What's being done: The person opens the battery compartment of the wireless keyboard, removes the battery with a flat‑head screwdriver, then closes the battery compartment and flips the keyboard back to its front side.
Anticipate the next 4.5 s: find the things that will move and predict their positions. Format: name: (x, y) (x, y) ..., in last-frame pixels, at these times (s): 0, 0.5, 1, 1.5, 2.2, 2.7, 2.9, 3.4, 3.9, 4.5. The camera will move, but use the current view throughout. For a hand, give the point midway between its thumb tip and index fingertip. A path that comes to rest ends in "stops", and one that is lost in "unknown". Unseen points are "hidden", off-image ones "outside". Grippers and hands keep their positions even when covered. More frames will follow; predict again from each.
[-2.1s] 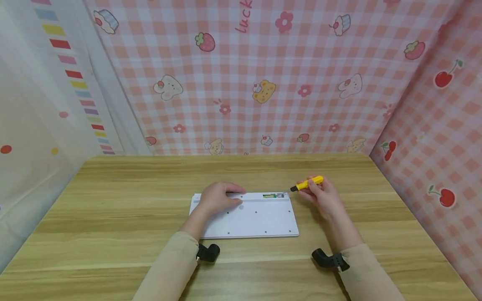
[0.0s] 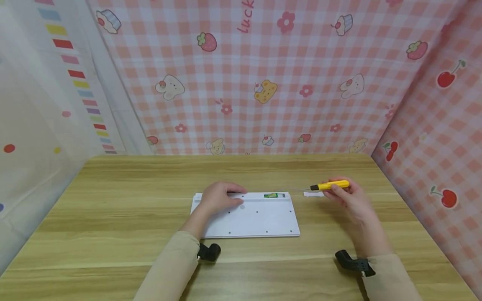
yellow-handled screwdriver: (325, 186) (361, 206) (361, 212) (361, 214) stops
right hand: (326, 182) (359, 200) (361, 208) (363, 210) (361, 211) (362, 199) (348, 192) (296, 190) (275, 191) (271, 193)

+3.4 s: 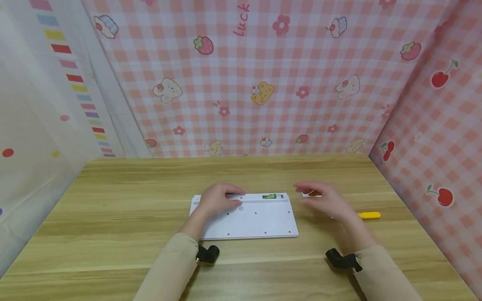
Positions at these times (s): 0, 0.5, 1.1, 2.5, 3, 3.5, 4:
green battery: (269, 196) (269, 196) (270, 196) (283, 179) stops
right hand: (294, 191) (273, 192) (270, 194) (284, 179) stops

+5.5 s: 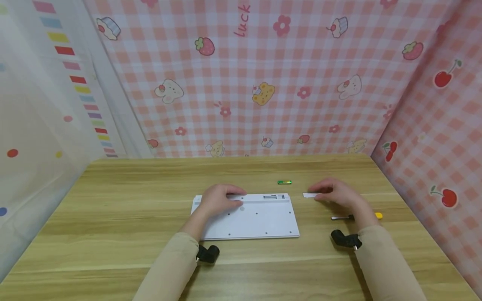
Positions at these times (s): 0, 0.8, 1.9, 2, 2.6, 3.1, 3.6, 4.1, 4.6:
white battery cover: (312, 195) (313, 194) (273, 196) stops
right hand: (307, 191) (308, 191) (271, 191) (271, 191) (271, 193) stops

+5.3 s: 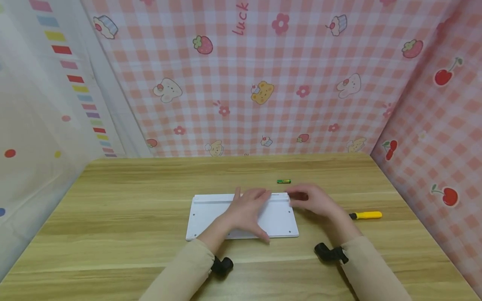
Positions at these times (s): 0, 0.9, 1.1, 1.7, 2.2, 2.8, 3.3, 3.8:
white wireless keyboard: (242, 216) (242, 216) (243, 216) (244, 203) (248, 189) (248, 185) (258, 179) (259, 182)
left hand: (268, 211) (287, 214) (289, 214) (291, 193) (287, 166) (271, 150) (251, 141) (240, 145)
right hand: (284, 195) (294, 197) (296, 196) (296, 190) (282, 194) (279, 191) (276, 191) (278, 194)

